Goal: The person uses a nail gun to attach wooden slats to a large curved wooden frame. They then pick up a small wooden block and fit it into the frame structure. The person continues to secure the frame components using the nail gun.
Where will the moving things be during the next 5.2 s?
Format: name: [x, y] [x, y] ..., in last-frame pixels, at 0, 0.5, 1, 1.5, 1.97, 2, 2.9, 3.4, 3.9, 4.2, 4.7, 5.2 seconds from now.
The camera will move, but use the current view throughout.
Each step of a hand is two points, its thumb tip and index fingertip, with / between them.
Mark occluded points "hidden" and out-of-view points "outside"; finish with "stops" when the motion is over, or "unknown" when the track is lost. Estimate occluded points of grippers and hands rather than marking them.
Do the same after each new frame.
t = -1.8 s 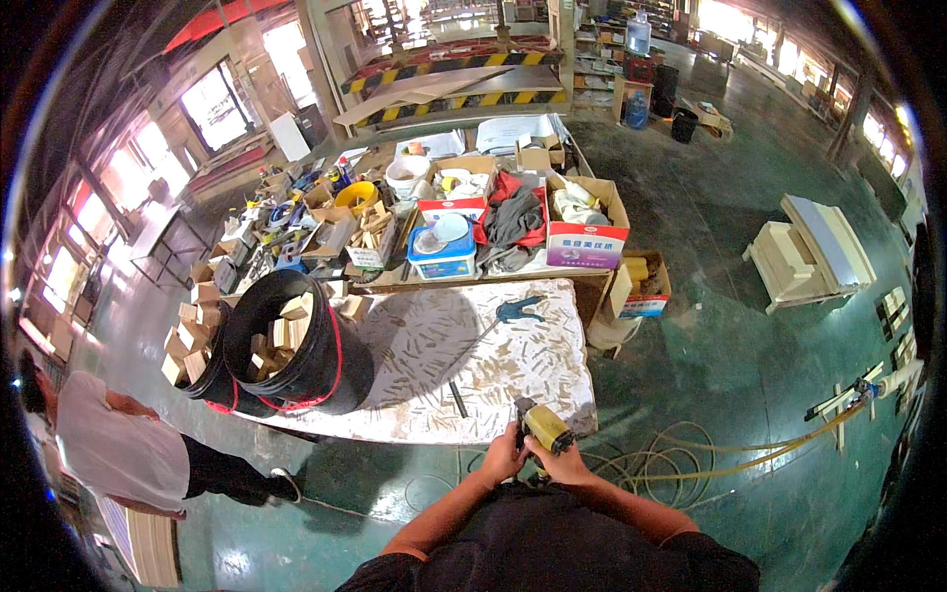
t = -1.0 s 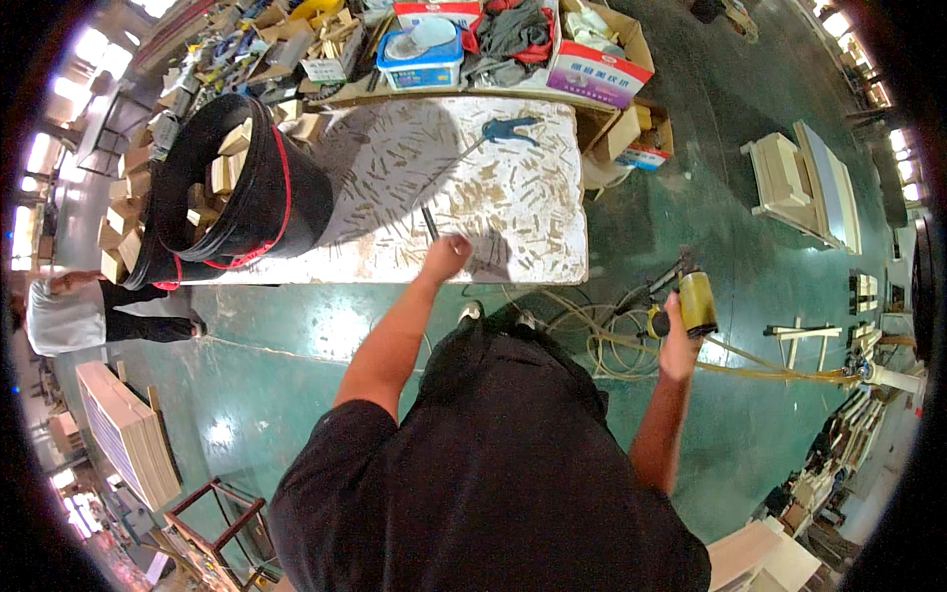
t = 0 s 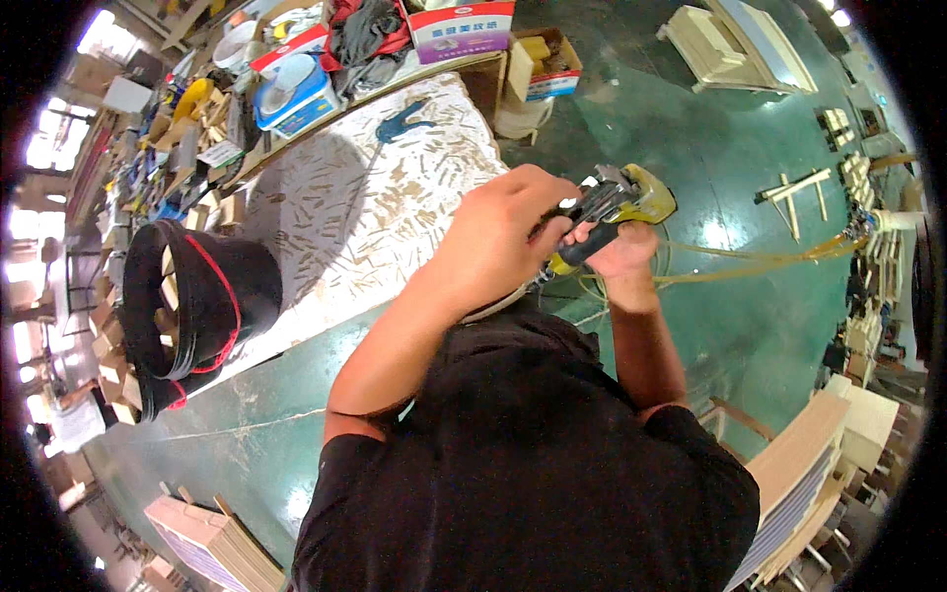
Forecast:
yellow pneumatic nail gun: [618, 207] [609, 189] [584, 180] [513, 207] [623, 284] [634, 290] [532, 488] [445, 432] [404, 508] [361, 582] outside outside
left hand: [558, 226]/[574, 196] [593, 221]/[598, 190] [539, 290]/[541, 237] [449, 397]/[464, 272] [497, 373]/[510, 284] [506, 368]/[520, 276] [691, 439]/[689, 432] [723, 534]/[725, 531] [746, 533]/[743, 545] stops
right hand: [633, 229]/[587, 193] [619, 207]/[584, 181] [594, 175]/[575, 179] [523, 208]/[499, 233] [595, 298]/[581, 287] [599, 303]/[588, 289] [523, 489]/[523, 492] [455, 426]/[447, 427] [486, 430]/[471, 429] [377, 569]/[356, 572] outside outside

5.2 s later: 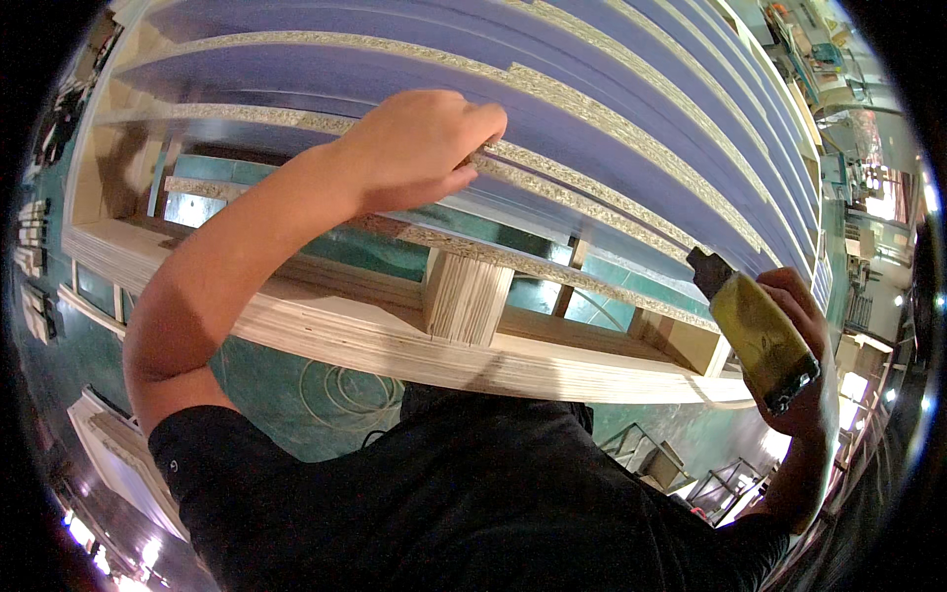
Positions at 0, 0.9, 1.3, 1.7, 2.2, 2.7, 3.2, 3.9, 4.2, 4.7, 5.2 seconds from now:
yellow pneumatic nail gun: [756, 329] [745, 273] [656, 194] [593, 151] [585, 136] [728, 258] [734, 440] [777, 413] [793, 381] [772, 300] [766, 297]
left hand: [462, 171]/[480, 139] [498, 176]/[500, 147] [483, 167]/[491, 144] [468, 164]/[479, 140] [473, 166]/[481, 142] [470, 168]/[474, 137] [621, 222]/[660, 190] [680, 259]/[695, 236] [679, 265]/[694, 251] stops
right hand: [745, 342]/[749, 295] [740, 333]/[749, 256] [679, 251]/[661, 198] [617, 215]/[591, 172] [604, 200]/[579, 155] [724, 303]/[722, 271] [724, 440]/[729, 432] [773, 410]/[783, 407] [776, 384]/[797, 362] [771, 320]/[778, 292] [764, 321]/[772, 281]

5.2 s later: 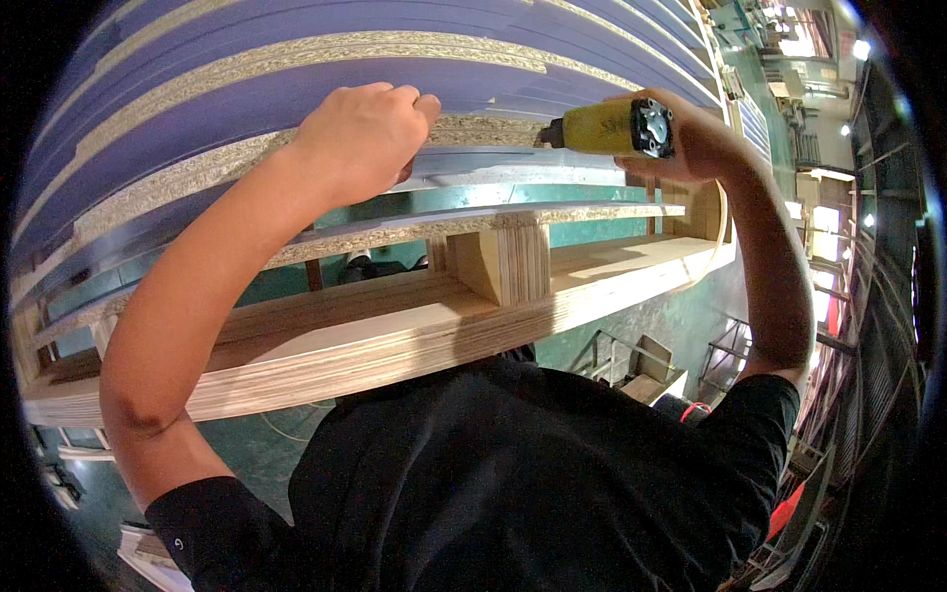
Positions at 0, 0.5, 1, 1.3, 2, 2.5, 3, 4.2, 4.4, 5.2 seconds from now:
yellow pneumatic nail gun: [613, 129] [575, 146] [552, 115] [598, 117] [574, 77] outside [113, 75] [505, 11] [569, 34] [566, 29]
left hand: [401, 157]/[409, 122] [394, 158]/[411, 120] [349, 149]/[356, 110] [373, 147]/[383, 108] [359, 124]/[353, 80] [118, 149]/[109, 126] [125, 144]/[120, 121] [181, 121]/[187, 71] [349, 83]/[365, 32] [362, 72]/[367, 39]
right hand: [625, 167]/[614, 102] [619, 164]/[618, 138] [599, 194]/[591, 165] [629, 204]/[616, 174] [608, 108]/[589, 57] [345, 10]/outside [124, 105]/[131, 64] [535, 54]/[526, 33] [597, 78]/[589, 61] [596, 75]/[571, 52]

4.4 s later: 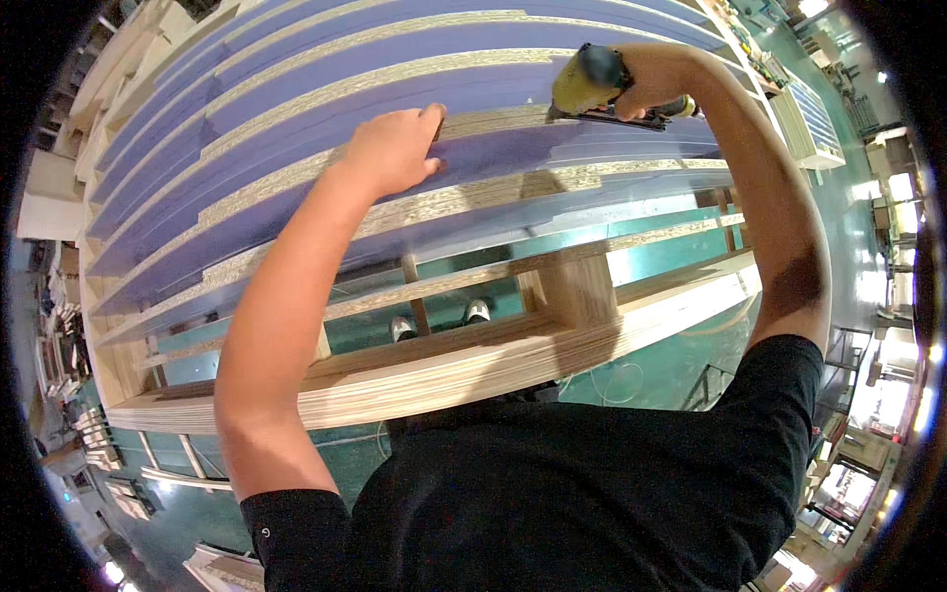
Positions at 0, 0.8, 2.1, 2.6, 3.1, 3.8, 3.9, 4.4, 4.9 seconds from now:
yellow pneumatic nail gun: [592, 83] [587, 80] [215, 102] [220, 100] [488, 17] [565, 23] stops
left hand: [431, 162]/[432, 118] [439, 152]/[436, 123] [247, 159]/[241, 136] [249, 157]/[243, 136] [265, 148]/[263, 115] [465, 87]/[459, 66] [467, 87]/[459, 66] [461, 88]/[464, 62] [469, 87]/[463, 64]
right hand: [626, 116]/[616, 102] [624, 113]/[600, 98] [241, 111]/[242, 107] [246, 109]/[249, 106] [526, 44]/[516, 41] [603, 56]/[587, 48] [603, 54]/[585, 46] stops

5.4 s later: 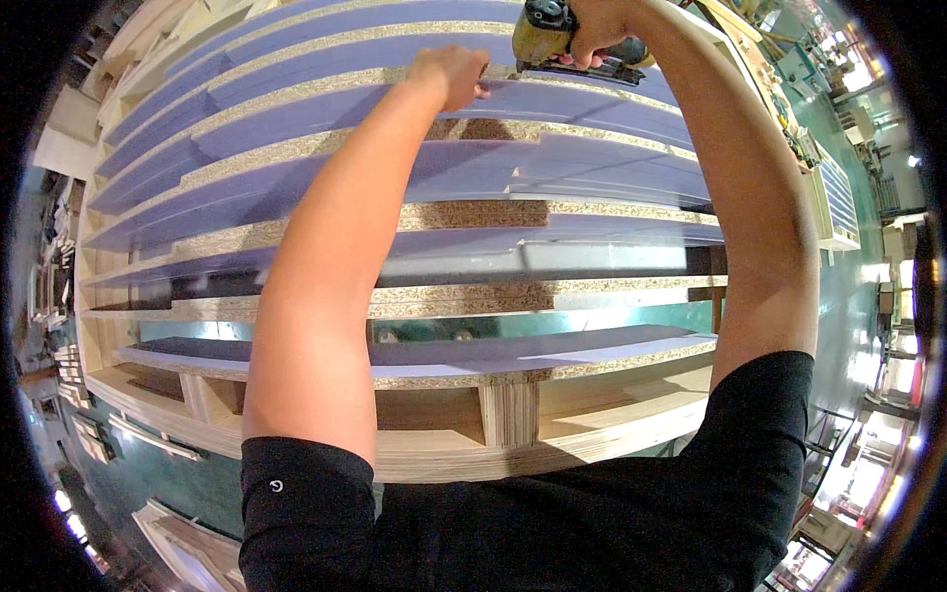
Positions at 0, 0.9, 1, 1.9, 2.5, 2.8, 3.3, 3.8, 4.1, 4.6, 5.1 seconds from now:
yellow pneumatic nail gun: [547, 33] [549, 15] [553, 11] [205, 94] [202, 94] [121, 194] [575, 577] outside outside outside hidden
left hand: [481, 87]/[474, 68] [467, 89]/[460, 60] [427, 85]/[419, 50] [235, 138]/[229, 120] [246, 128]/[242, 106] [244, 129]/[246, 96] [257, 101]/[254, 65] [573, 529]/[585, 526] [537, 443]/[536, 431] [608, 411]/[592, 403] [753, 447]/[763, 437]
right hand: [580, 66]/[573, 60] [594, 49]/[593, 45] [606, 42]/[597, 31] [246, 93]/[247, 90] [246, 94]/[254, 88] [279, 180]/[334, 131] [560, 531]/[559, 532] [523, 584]/outside outside [575, 490]/[576, 486] [737, 443]/[731, 428]

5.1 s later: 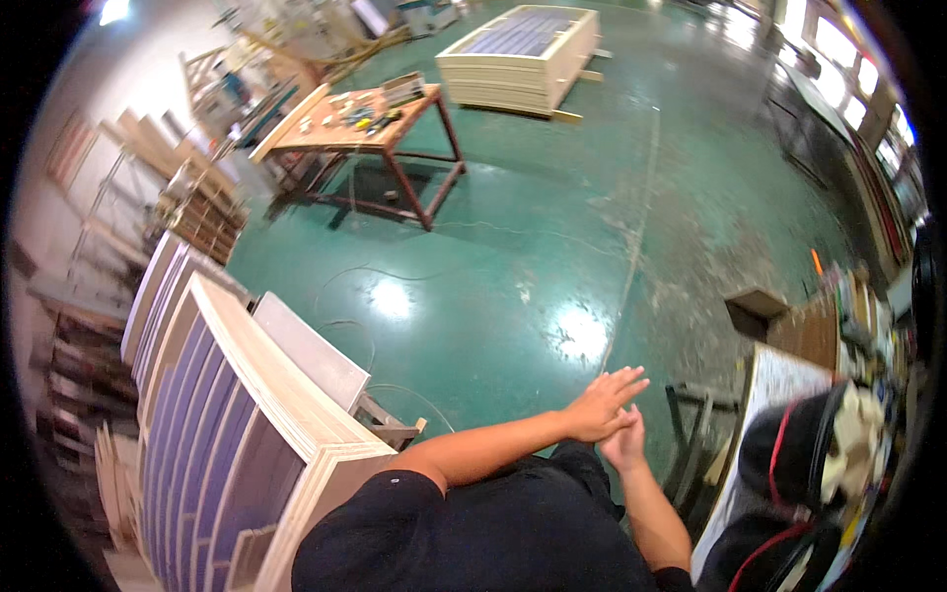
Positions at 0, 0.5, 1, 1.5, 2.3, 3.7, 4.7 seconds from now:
yellow and black nail gun: [379, 121] [379, 121] [379, 121] [385, 129] [343, 138] [190, 356] [192, 418]
left hand: [629, 419]/[637, 382] [459, 241]/[489, 231] [417, 201]/[414, 194] [377, 300]/[384, 307] [262, 259]/[266, 262] [182, 401]/[186, 406] [178, 456]/[178, 472]
right hand: [635, 410]/[611, 404] [465, 236]/[458, 223] [421, 146]/[408, 159] [388, 123]/[391, 130] [349, 159]/[355, 160] [192, 353]/[191, 357] [193, 414]/[195, 418]

